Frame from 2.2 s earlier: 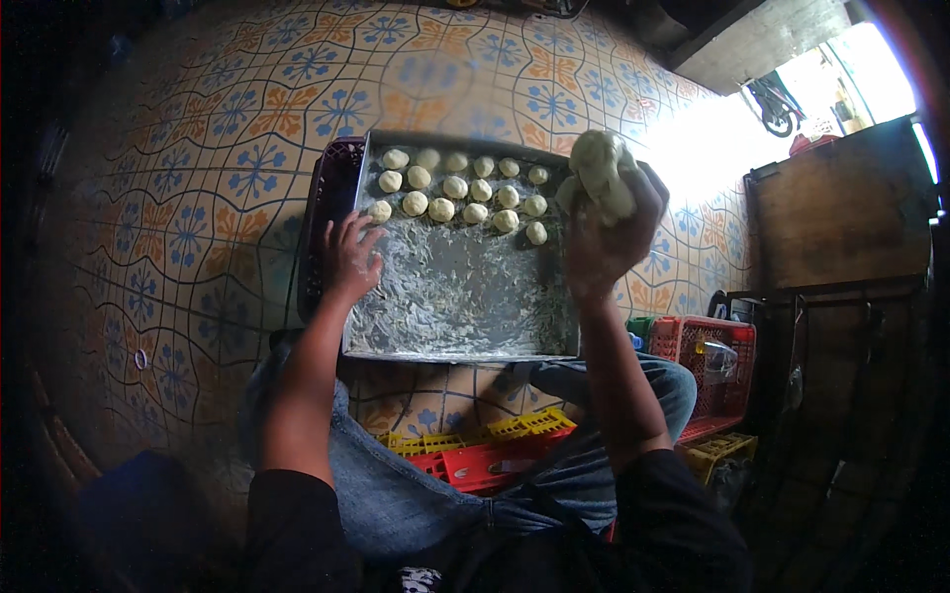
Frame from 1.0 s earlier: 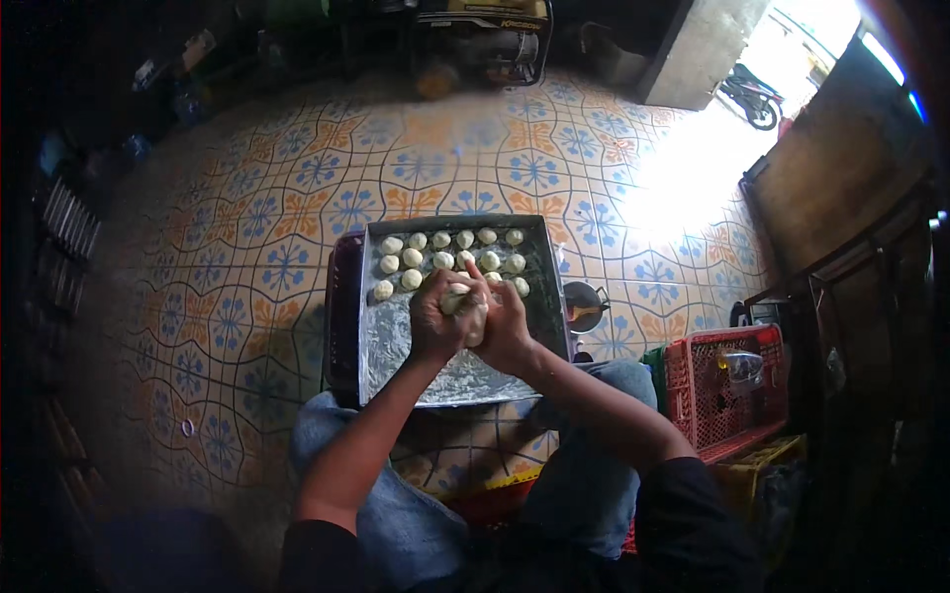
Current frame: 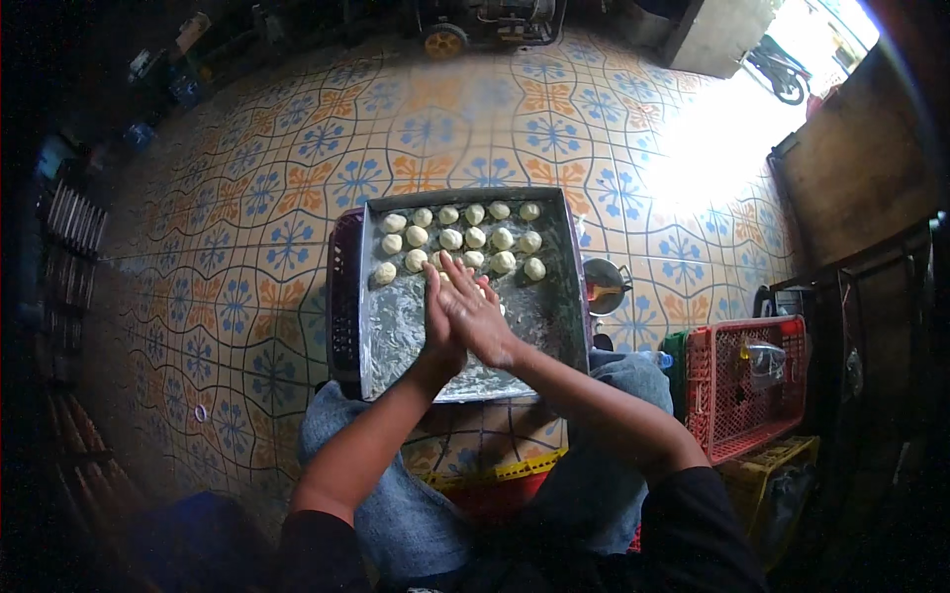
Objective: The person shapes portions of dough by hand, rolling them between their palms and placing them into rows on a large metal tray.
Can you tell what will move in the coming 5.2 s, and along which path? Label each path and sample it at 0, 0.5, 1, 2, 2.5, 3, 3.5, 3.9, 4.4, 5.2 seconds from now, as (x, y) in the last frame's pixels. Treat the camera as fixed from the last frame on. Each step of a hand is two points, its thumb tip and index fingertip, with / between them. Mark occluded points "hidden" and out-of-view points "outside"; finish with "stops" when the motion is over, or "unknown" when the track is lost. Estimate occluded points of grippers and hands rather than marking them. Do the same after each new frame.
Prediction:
large lump of dough: (463, 301) (471, 278) (471, 310) (469, 270) (463, 243) (464, 323) (468, 294) (509, 241) (449, 263) (467, 276)
left hand: (426, 274)/(460, 269) (462, 253)/(465, 244) (492, 290)/(490, 266) (473, 260)/(486, 254) (477, 307)/(462, 220) (465, 339)/(488, 285) (479, 317)/(470, 301) (516, 320)/(484, 239) (434, 254)/(455, 253) (466, 254)/(462, 259)
right hand: (433, 304)/(431, 268) (490, 250)/(466, 238) (476, 264)/(452, 282) (493, 247)/(505, 212) (451, 294)/(467, 226) (464, 356)/(472, 256) (478, 308)/(482, 282) (495, 277)/(500, 241) (463, 279)/(503, 217) (470, 287)/(478, 280)

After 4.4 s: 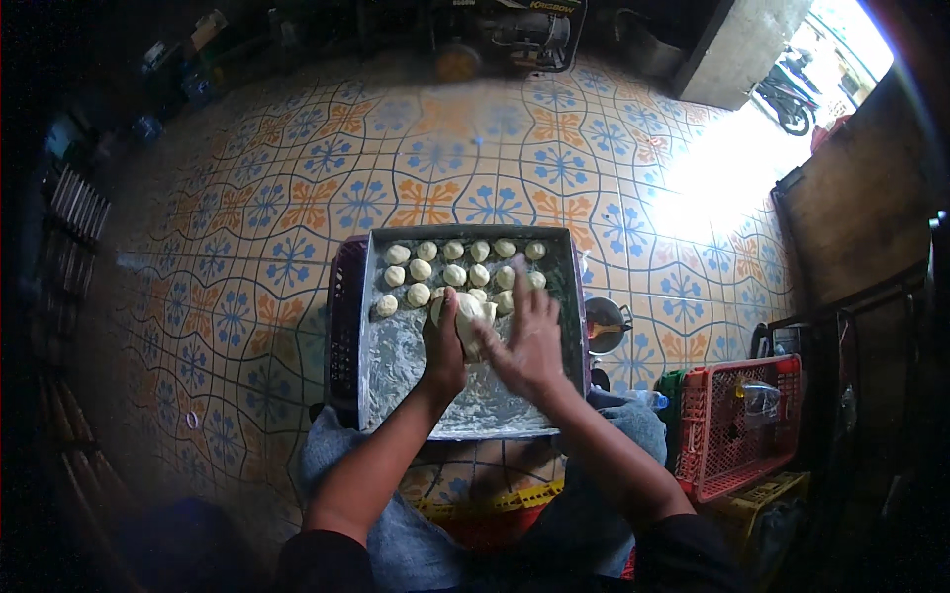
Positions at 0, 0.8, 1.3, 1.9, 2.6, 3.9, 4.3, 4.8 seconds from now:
large lump of dough: (466, 319) (488, 336) (482, 359) (512, 320) (497, 313) (495, 376) (502, 373) (502, 373)
left hand: (447, 294)/(468, 294) (480, 298)/(474, 300) (460, 289)/(489, 320) (507, 333)/(505, 312) (505, 327)/(476, 287) (435, 329)/(412, 305) (435, 336)/(410, 312) (435, 356)/(416, 321)
right hand: (476, 326)/(520, 264) (482, 333)/(490, 325) (515, 307)/(493, 323) (519, 305)/(521, 315) (503, 288)/(503, 295) (498, 363)/(524, 329) (545, 320)/(547, 298) (532, 331)/(537, 311)

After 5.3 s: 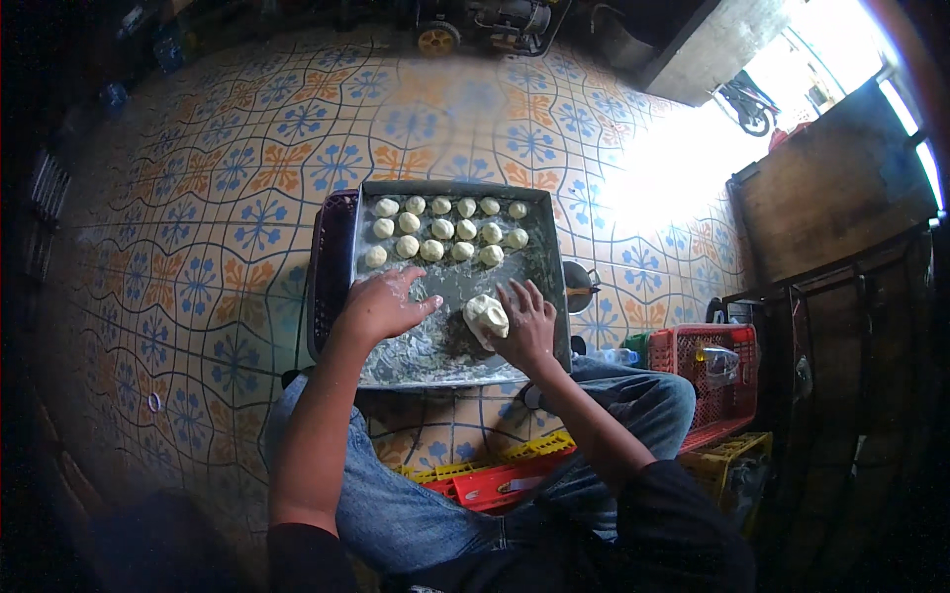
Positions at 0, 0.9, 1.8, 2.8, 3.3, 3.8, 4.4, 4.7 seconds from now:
large lump of dough: (485, 317) (516, 254) (509, 216) (505, 248) (561, 224) (499, 297) (468, 312) (499, 217)
left hand: (441, 303)/(421, 270) (445, 306)/(426, 274) (416, 318)/(398, 284) (407, 322)/(392, 291) (432, 338)/(414, 298) stops
right hand: (488, 335)/(497, 293) (513, 294)/(510, 268) (516, 242)/(522, 217) (491, 256)/(502, 243) (569, 214)/(576, 187) (499, 327)/(490, 301) (477, 329)/(469, 297) (499, 241)/(511, 204)

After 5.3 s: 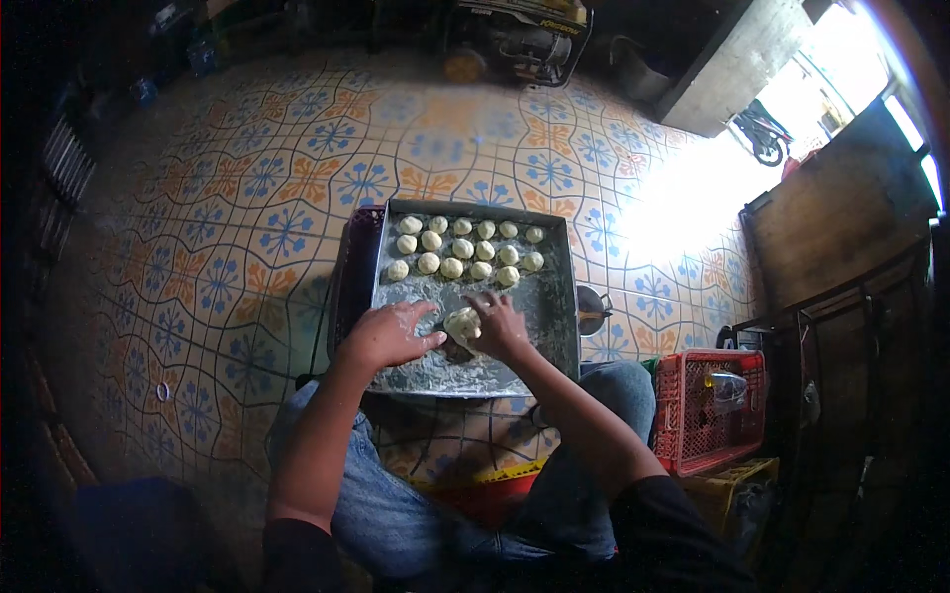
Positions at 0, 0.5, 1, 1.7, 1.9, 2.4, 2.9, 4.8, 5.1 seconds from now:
large lump of dough: (465, 328) (509, 258) (477, 328) (503, 268) (565, 211) (471, 319) (493, 247) (475, 316) (478, 306)
left hand: (448, 338)/(436, 304) (455, 329)/(441, 297) (456, 333)/(444, 299) (452, 328)/(437, 296) (452, 331)/(437, 298) (443, 328)/(429, 297) (457, 320)/(443, 289) (455, 321)/(442, 293) (459, 313)/(444, 284)
right hand: (477, 340)/(472, 302) (504, 272)/(523, 248) (522, 366)/(528, 356) (504, 276)/(517, 260) (548, 233)/(580, 204) (483, 327)/(494, 290) (501, 262)/(513, 235) (484, 325)/(479, 297) (474, 315)/(475, 294)

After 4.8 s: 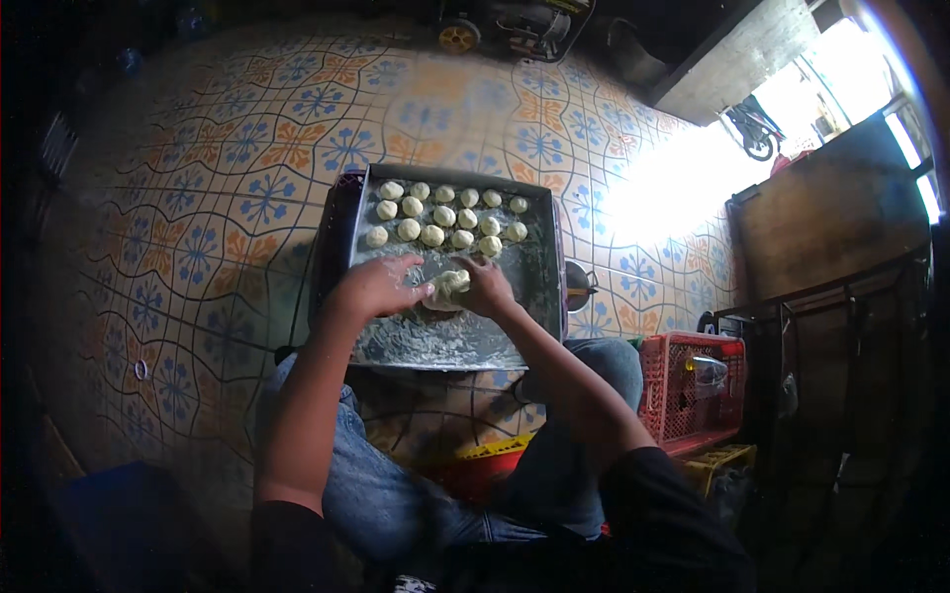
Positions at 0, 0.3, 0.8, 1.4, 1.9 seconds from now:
large lump of dough: (448, 289) (451, 279) (449, 293) (426, 299) (509, 208)
right hand: (457, 299)/(452, 270) (447, 289)/(448, 267) (475, 331)/(468, 300) (434, 306)/(423, 290) (490, 233)/(508, 209)

